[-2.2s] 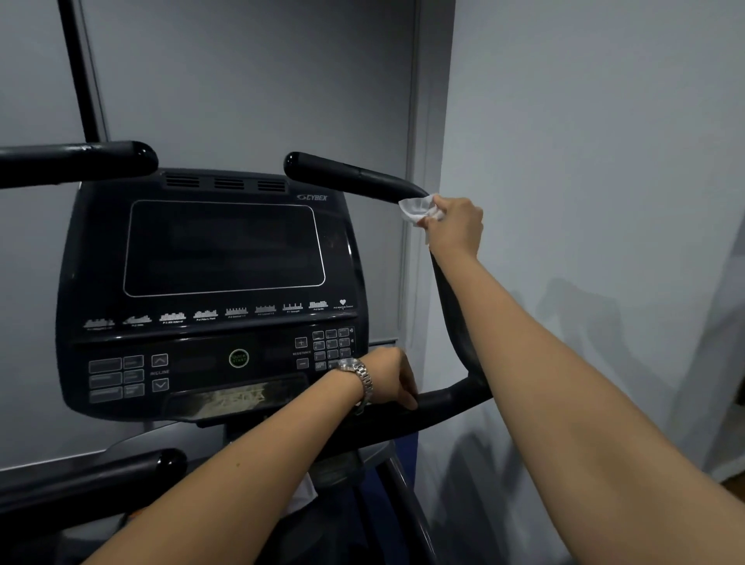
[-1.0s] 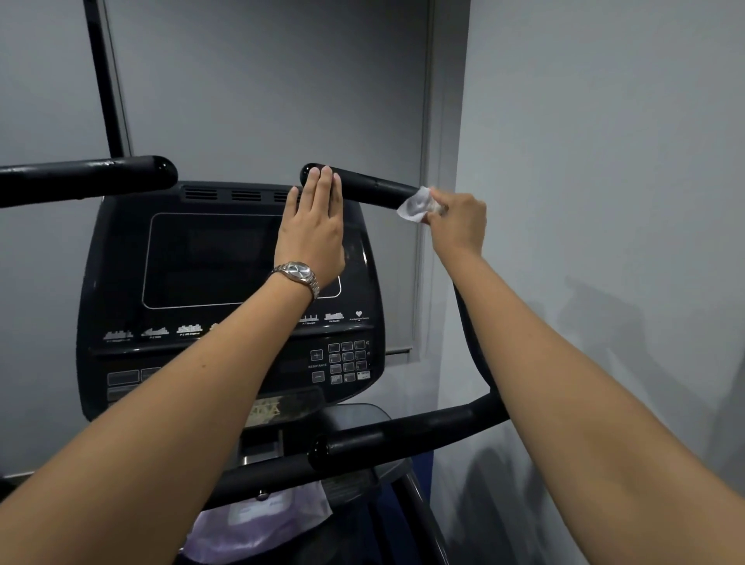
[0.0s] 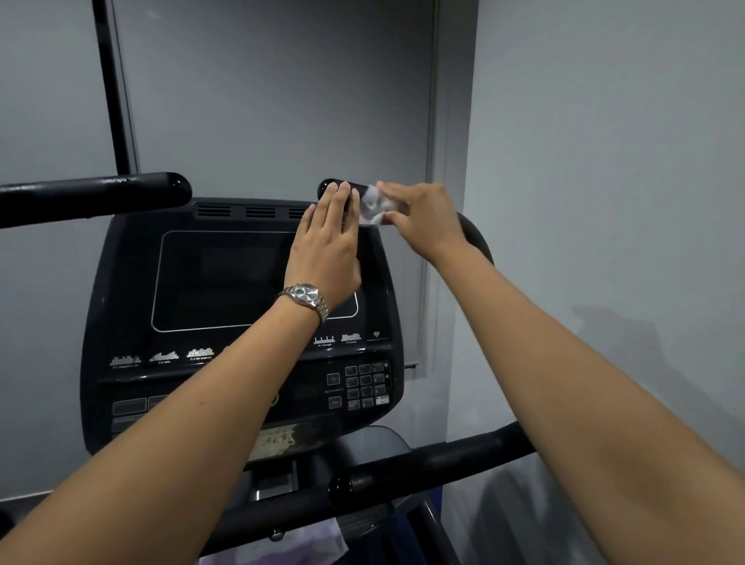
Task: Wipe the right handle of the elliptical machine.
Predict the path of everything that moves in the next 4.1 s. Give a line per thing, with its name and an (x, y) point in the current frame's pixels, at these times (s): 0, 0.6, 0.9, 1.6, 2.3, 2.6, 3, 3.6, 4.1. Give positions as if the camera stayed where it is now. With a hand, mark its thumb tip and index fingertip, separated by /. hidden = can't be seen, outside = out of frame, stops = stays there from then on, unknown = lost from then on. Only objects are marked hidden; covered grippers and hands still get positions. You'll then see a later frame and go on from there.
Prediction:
white cleaning wipe: (375, 205) (366, 205) (388, 205) (315, 170) (330, 206) (369, 210) (430, 219) (448, 230) (478, 277)
left hand: (348, 255)/(351, 191) (335, 245)/(343, 190) (336, 245)/(343, 187) (302, 237)/(289, 176) (302, 235)/(291, 175) (346, 241)/(356, 186) (351, 246)/(359, 191) (343, 252)/(355, 198) (349, 257)/(357, 197)
right hand: (385, 214)/(382, 183) (376, 217)/(370, 180) (408, 210)/(397, 191) (334, 183)/(336, 203) (344, 217)/(326, 212) (369, 214)/(355, 185) (443, 237)/(434, 231) (459, 246)/(446, 244) (477, 304)/(460, 299)

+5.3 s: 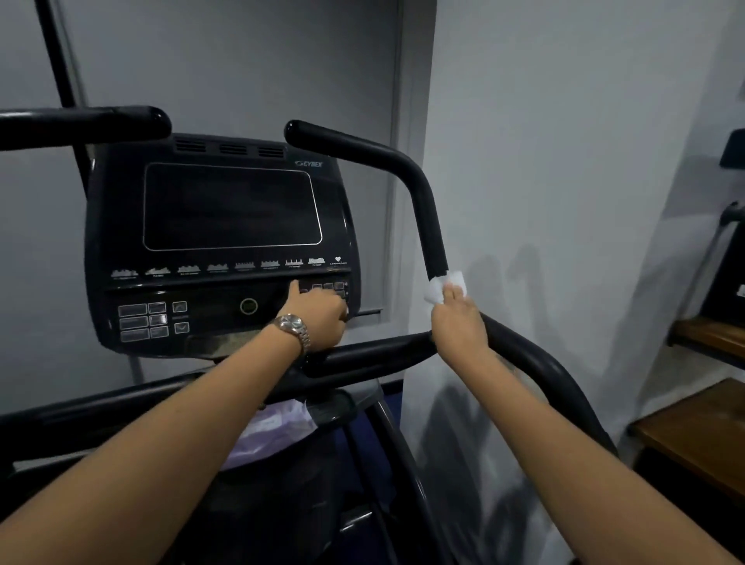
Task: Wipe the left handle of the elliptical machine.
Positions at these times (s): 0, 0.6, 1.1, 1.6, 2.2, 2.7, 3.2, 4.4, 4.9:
white cleaning wipe: (446, 285) (402, 329) (384, 334) (357, 340) (341, 342) (336, 346) (300, 349) (115, 388) (126, 390)
left hand: (337, 319)/(339, 321) (320, 362)/(329, 345) (295, 387)/(326, 336) (315, 382)/(324, 332) (310, 391)/(318, 334) (311, 406)/(317, 344) (261, 424)/(272, 362) outside outside
right hand: (446, 323)/(442, 309) (412, 351)/(392, 324) (397, 354)/(373, 331) (380, 359)/(354, 344) (367, 363)/(331, 343) (354, 365)/(324, 347) (315, 371)/(289, 355) (144, 409)/(106, 413) (152, 406)/(117, 408)

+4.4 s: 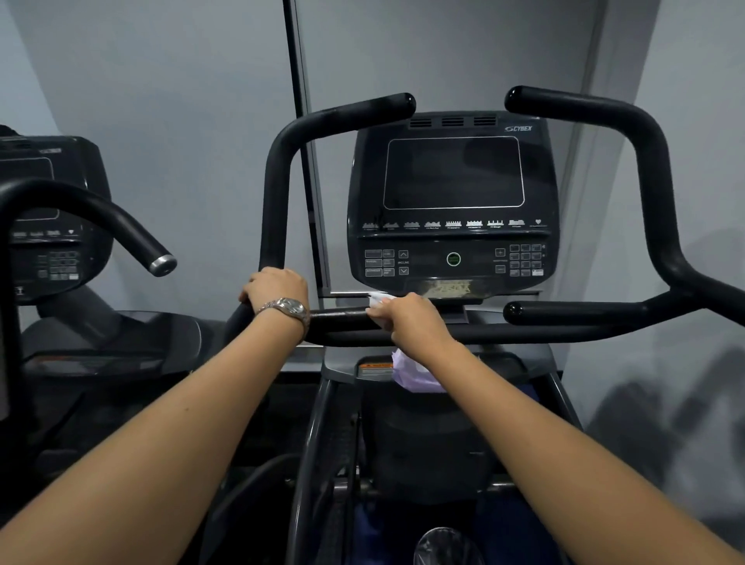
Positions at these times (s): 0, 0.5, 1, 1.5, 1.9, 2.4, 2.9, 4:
white cleaning wipe: (380, 302) (385, 305) (386, 303) (338, 305) (370, 305) (411, 306) (345, 304) (280, 212)
left hand: (277, 307)/(272, 281) (279, 301)/(270, 285) (278, 302)/(271, 285) (272, 301)/(278, 292) (270, 299)/(278, 293) (267, 302)/(275, 294) (263, 297)/(269, 290) (277, 268)/(276, 243)
right hand: (397, 320)/(373, 318) (401, 319)/(378, 316) (402, 321)/(373, 310) (350, 323)/(334, 322) (320, 321)/(310, 320) (425, 321)/(398, 304) (359, 323)/(347, 321) (292, 241)/(275, 213)

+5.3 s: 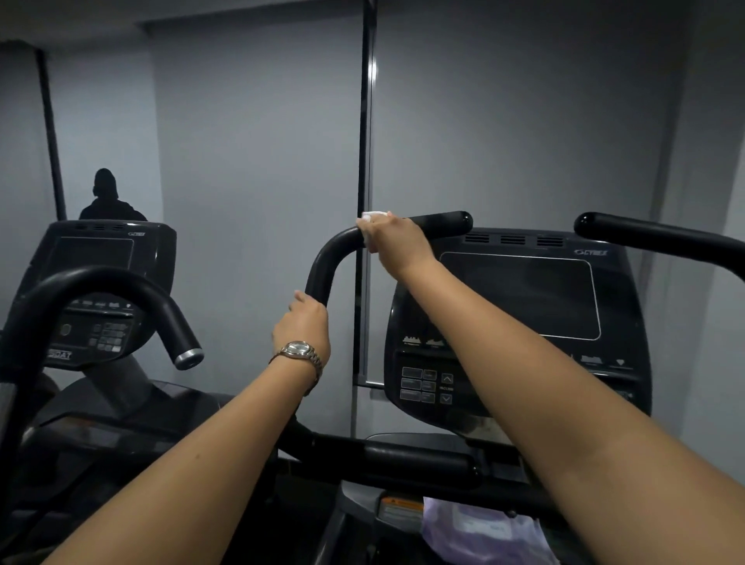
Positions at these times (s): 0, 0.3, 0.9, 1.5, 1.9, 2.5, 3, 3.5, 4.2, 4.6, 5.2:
white cleaning wipe: (372, 219) (413, 215) (455, 217) (405, 238) (439, 230) (359, 256) (419, 208) (414, 221) (300, 293) (295, 311) (277, 337)
left hand: (313, 333)/(293, 289) (320, 320)/(296, 278) (315, 322)/(297, 278) (315, 315)/(298, 276) (316, 315)/(298, 274) (314, 316)/(297, 275) (320, 312)/(299, 273) (318, 314)/(299, 271) (319, 349)/(294, 349) (318, 407)/(275, 400) (292, 416)/(272, 399)
right hand: (384, 233)/(373, 238) (426, 229)/(414, 233) (473, 226)/(456, 227) (404, 228)/(402, 232) (445, 221)/(444, 231) (347, 245)/(364, 246) (416, 238)/(407, 205) (430, 226)/(420, 220) (307, 334)/(295, 328) (300, 347)/(290, 336) (299, 368)/(278, 359)

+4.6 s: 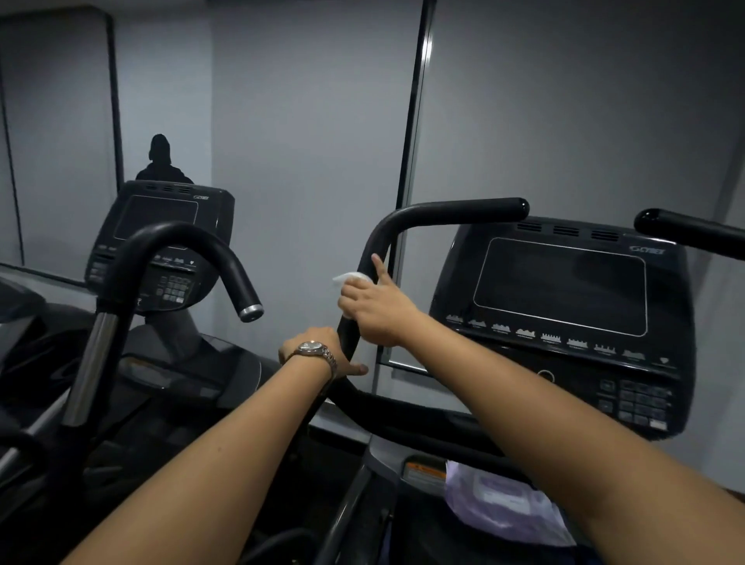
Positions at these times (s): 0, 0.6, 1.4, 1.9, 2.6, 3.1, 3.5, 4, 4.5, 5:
white cleaning wipe: (352, 278) (334, 301) (296, 368) (282, 381) (263, 413) (210, 470) (208, 482) (188, 478) (257, 464) (251, 483)
left hand: (368, 367)/(329, 357) (346, 371)/(328, 354) (291, 437)/(279, 422) (291, 439)/(271, 421) (285, 504)/(232, 446) (244, 561)/(214, 487) outside/(207, 537) outside/(202, 539) outside/(182, 539) outside/(188, 503)
right hand: (355, 311)/(344, 302) (353, 330)/(333, 321) (303, 389)/(283, 390) (292, 395)/(286, 429) (270, 405)/(271, 439) (215, 525)/(215, 532) (209, 546)/(209, 539) (195, 541)/(190, 534) (234, 479)/(253, 440) (252, 469)/(237, 507)

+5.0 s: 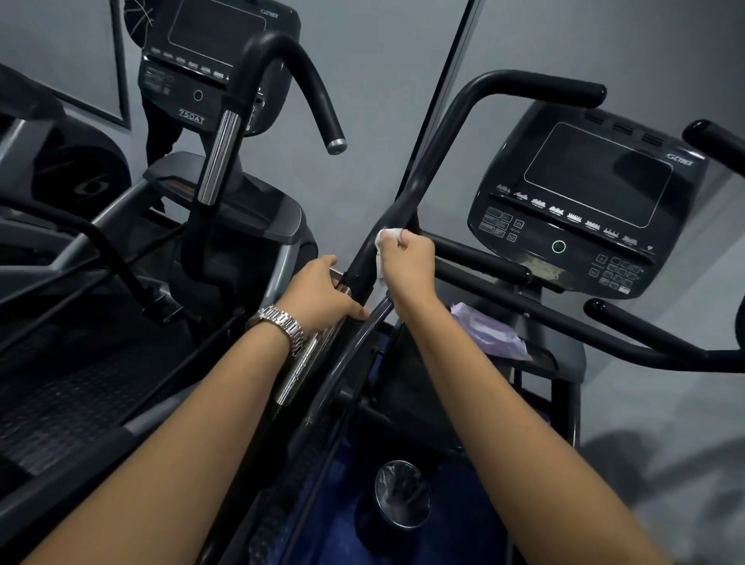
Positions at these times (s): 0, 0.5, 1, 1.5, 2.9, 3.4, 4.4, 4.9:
white cleaning wipe: (385, 245) (371, 267) (332, 268) (321, 293) (275, 459) (320, 335) (250, 493) (262, 477)
left hand: (371, 313)/(337, 252) (332, 300)/(320, 283) (274, 319)/(291, 309) (255, 325)/(275, 319) (251, 340)/(270, 336) (272, 335)/(292, 331) (235, 328)/(258, 327) (281, 374)/(283, 367)
right hand: (382, 239)/(379, 254) (362, 253)/(369, 265) (328, 305)/(325, 287) (311, 324)/(320, 323) (259, 492)/(255, 455) (293, 383)/(291, 352) (217, 512)/(271, 457) (203, 521)/(260, 451)

